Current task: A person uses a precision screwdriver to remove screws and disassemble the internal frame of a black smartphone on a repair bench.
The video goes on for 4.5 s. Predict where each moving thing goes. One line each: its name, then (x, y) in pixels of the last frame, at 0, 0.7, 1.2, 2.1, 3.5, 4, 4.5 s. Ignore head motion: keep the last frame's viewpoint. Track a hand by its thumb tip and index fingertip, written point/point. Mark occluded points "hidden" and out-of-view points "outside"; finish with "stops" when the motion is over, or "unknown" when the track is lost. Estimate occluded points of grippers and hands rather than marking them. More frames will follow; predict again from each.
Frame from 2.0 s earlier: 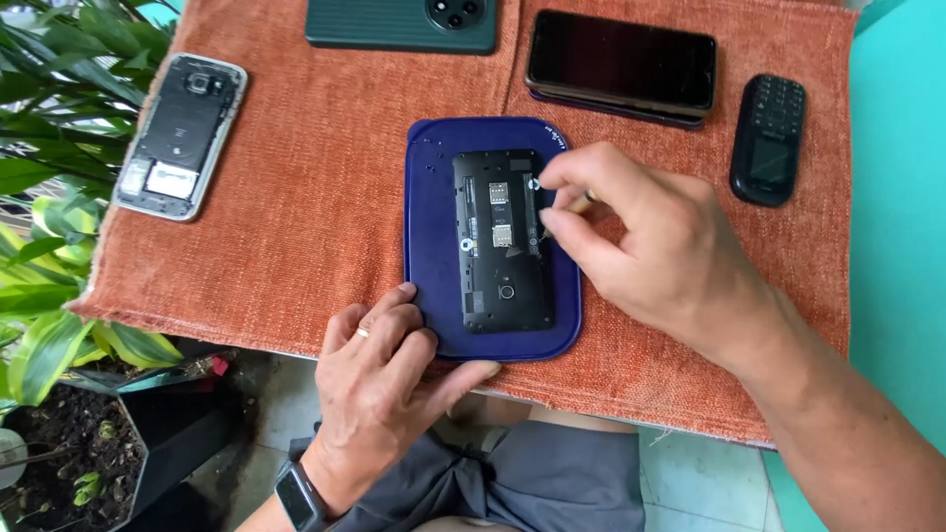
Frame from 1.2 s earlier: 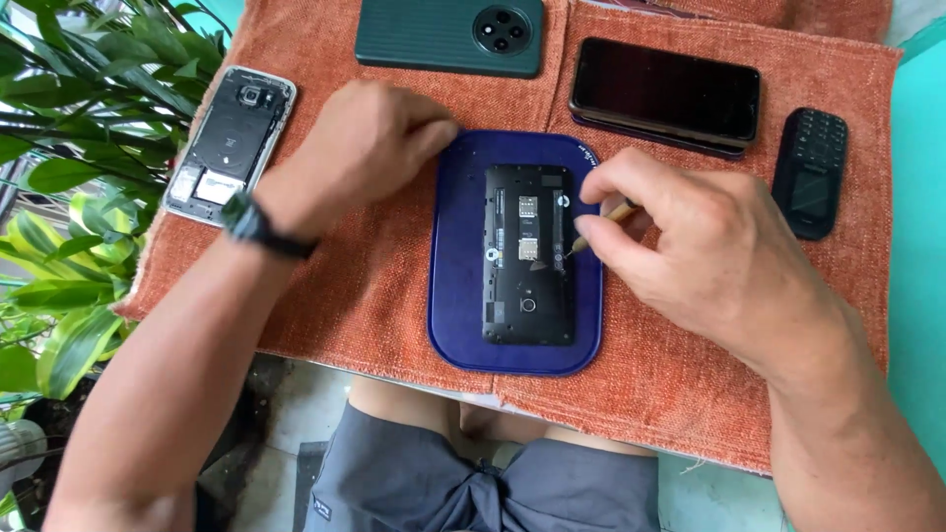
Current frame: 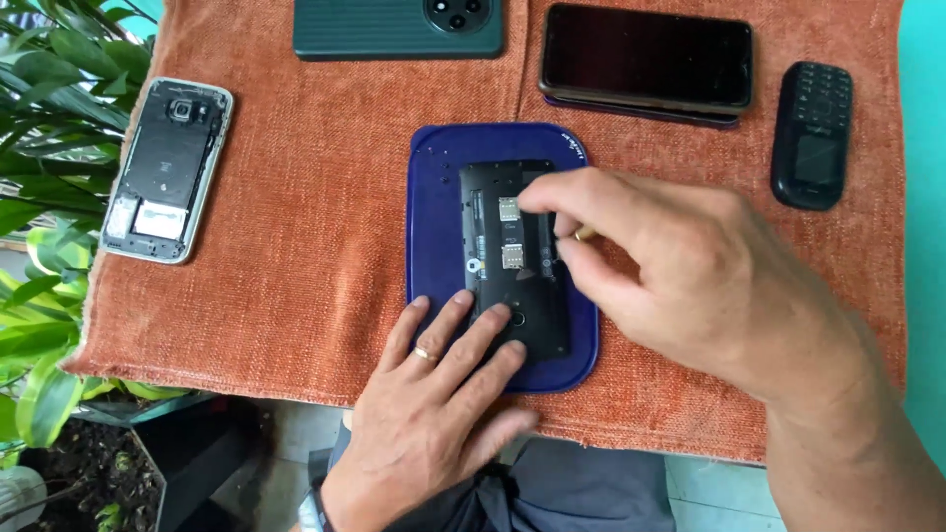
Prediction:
gold precision screwdriver: (581, 235) (571, 240) (595, 220) (591, 220) (621, 211) (597, 214) (576, 233)
left hand: (540, 420)/(520, 352) (496, 404)/(489, 382) (498, 402)/(490, 385) (68, 314)/(22, 299) (133, 256)/(136, 298) (110, 242)/(133, 291) (552, 440)/(526, 374)
right hand: (567, 237)/(529, 202) (575, 236)/(522, 208) (555, 218)/(562, 180) (558, 206)/(555, 188) (601, 190)/(599, 138) (565, 200)/(567, 180) (554, 222)/(540, 205)

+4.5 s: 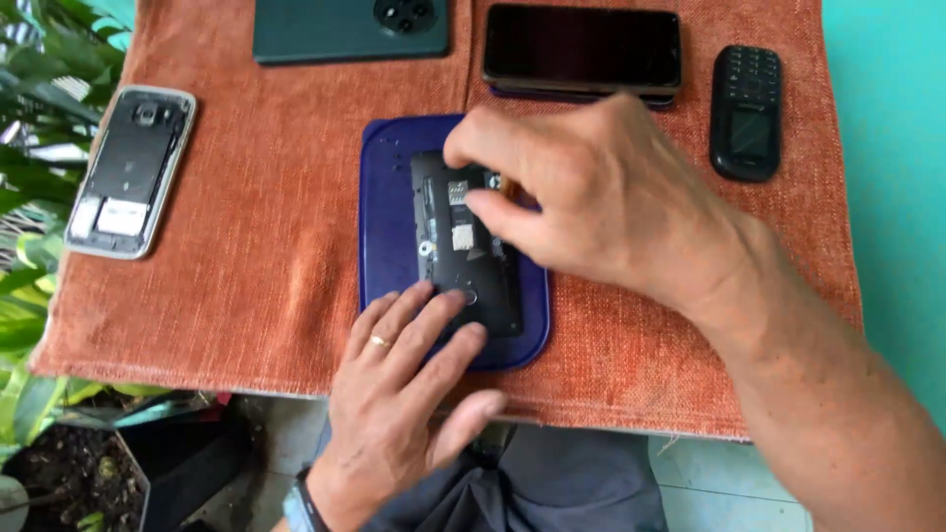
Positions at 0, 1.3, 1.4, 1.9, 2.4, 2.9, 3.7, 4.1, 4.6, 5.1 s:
gold precision screwdriver: (507, 188) (515, 199) (516, 194) (517, 198) (527, 194) (512, 206) (520, 196) (513, 195) (527, 189) (511, 196)
left hand: (502, 401)/(476, 337) (488, 344)/(470, 320) (487, 343)/(469, 318) (488, 344)/(469, 319) (488, 345)/(469, 321) (486, 345)/(469, 321) (483, 345)/(467, 323) (475, 353)/(458, 328) (469, 352)/(452, 328) (478, 346)/(462, 322)
right hand: (489, 181)/(467, 159) (507, 196)/(461, 174) (498, 191)/(470, 171) (503, 185)/(471, 168) (487, 191)/(491, 168) (510, 194)/(457, 182) (505, 201)/(465, 165) (497, 200)/(460, 162) (497, 189)/(476, 146) (493, 199)/(461, 164)

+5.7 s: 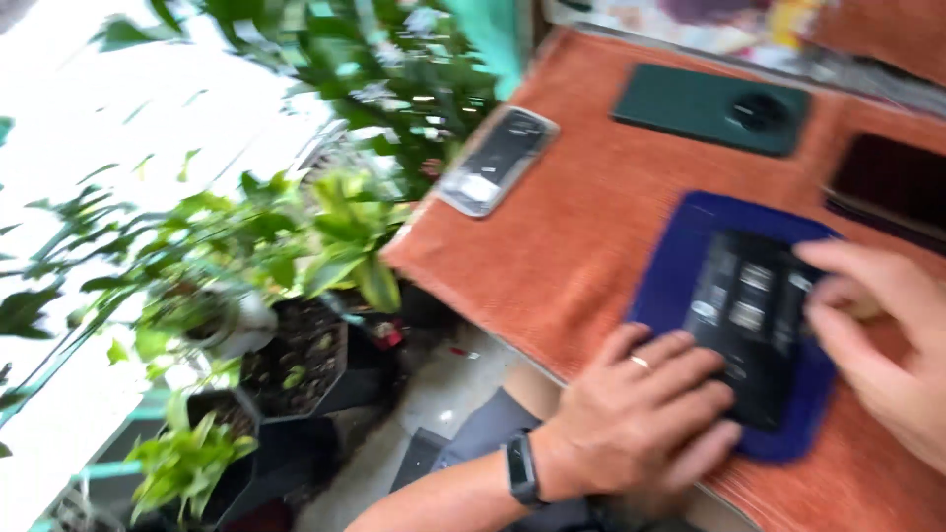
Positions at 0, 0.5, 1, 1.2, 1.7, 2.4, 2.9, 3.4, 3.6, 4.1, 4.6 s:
gold precision screwdriver: (853, 309) (844, 309) (833, 309) (853, 301) (829, 313) (839, 307) (861, 302) (858, 303) (864, 300) (853, 311) (876, 297)
black smartphone with exposed inner frame: (745, 325) (727, 318) (739, 318) (741, 318) (740, 318) (740, 317) (745, 321) (744, 315) (742, 314) (741, 310) (741, 303)
left hand: (736, 428)/(726, 398) (716, 416)/(710, 388) (724, 416)/(712, 389) (725, 417)/(715, 389) (726, 416)/(716, 390) (726, 417)/(717, 389) (728, 418)/(721, 394) (700, 421)/(693, 410) (677, 425)/(681, 410) (687, 428)/(685, 397) (802, 408)/(778, 313)
right hand: (820, 309)/(807, 254) (798, 291)/(812, 243) (829, 306)/(793, 251) (802, 300)/(814, 245) (824, 302)/(789, 257) (814, 300)/(802, 254) (811, 291)/(817, 253) (829, 297)/(817, 243) (819, 291)/(829, 238) (825, 299)/(829, 265) (835, 292)/(846, 241)

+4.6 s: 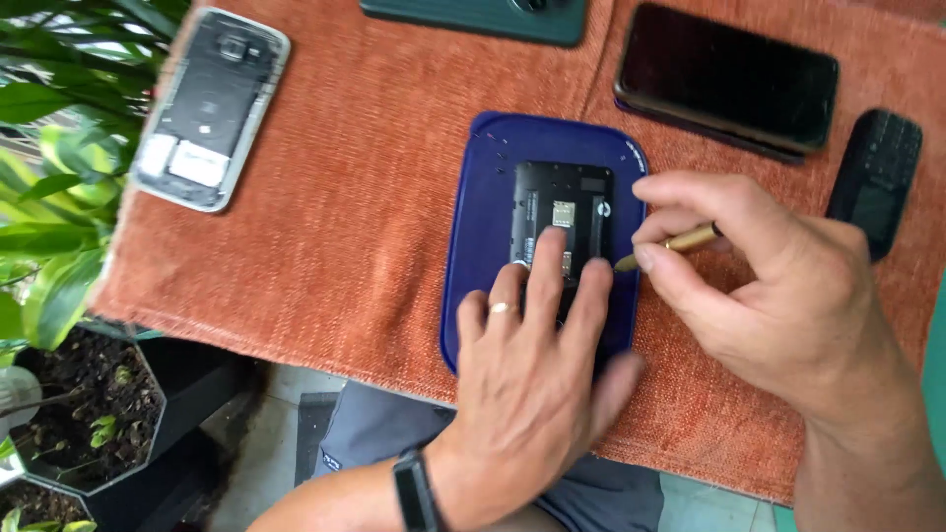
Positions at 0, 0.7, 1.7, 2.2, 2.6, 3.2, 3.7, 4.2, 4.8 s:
gold precision screwdriver: (677, 244) (650, 275) (587, 251) (597, 253) (595, 259) (598, 261) (600, 263) hidden hidden
black smartphone with exposed inner frame: (560, 259) (549, 282) (507, 273) stops
left hand: (626, 356)/(595, 268) (598, 380)/(583, 310) (525, 397)/(492, 333) (498, 398)/(481, 351) (475, 418)/(472, 363) stops
right hand: (642, 238)/(646, 185) (625, 284)/(608, 230) (577, 261)/(547, 225) (561, 247)/(566, 224) (559, 248)/(559, 231) (566, 252)/(573, 246) (574, 235)/(581, 238) (572, 253)/(555, 244) (586, 241)/(582, 237)

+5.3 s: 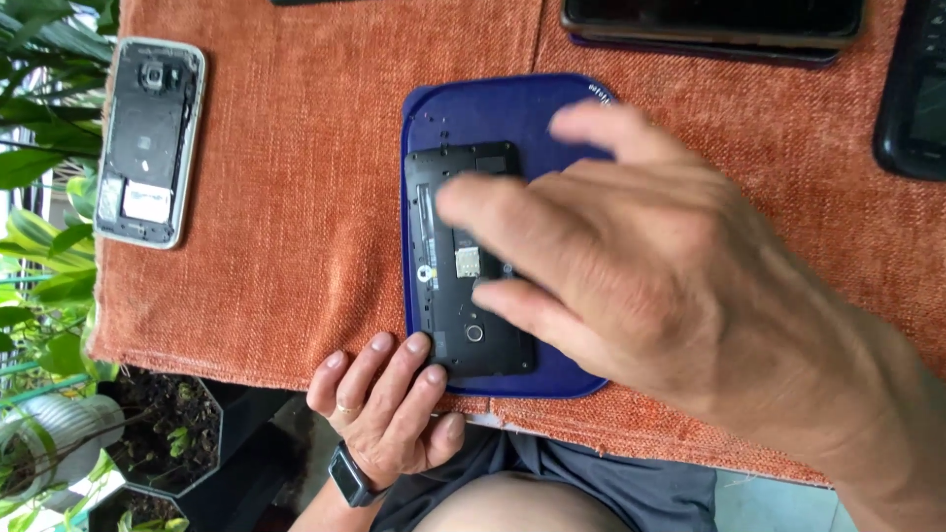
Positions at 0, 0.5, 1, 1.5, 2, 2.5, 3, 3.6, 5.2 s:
gold precision screwdriver: hidden (518, 254) (546, 237) (522, 254) (522, 251) (523, 249) (525, 247) (521, 258) (515, 257)
black smartphone with exposed inner frame: (470, 262) (457, 262) (460, 260) (466, 262) (467, 264) (464, 260) (463, 258) (460, 262) (445, 278)
right hand: (484, 274)/(461, 219) (491, 211)/(503, 246) (496, 206)/(535, 234) (513, 224)/(479, 231) (508, 234)/(485, 229) (512, 223)/(487, 228) (491, 233)/(482, 221) (505, 236)/(466, 221) (495, 246)/(441, 203)

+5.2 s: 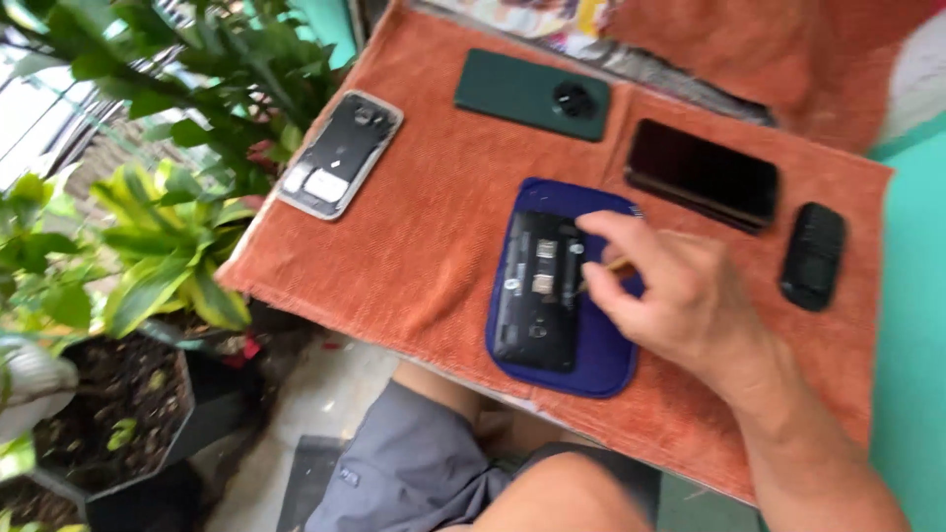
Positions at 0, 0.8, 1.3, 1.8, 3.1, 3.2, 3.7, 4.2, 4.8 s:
right hand: (595, 263)/(587, 224) (598, 262)/(582, 228) (604, 256)/(581, 224) (598, 255)/(580, 233) (613, 250)/(596, 240) (616, 250)/(601, 241) (594, 253)/(580, 237) (599, 250)/(580, 233) (591, 251)/(586, 233)

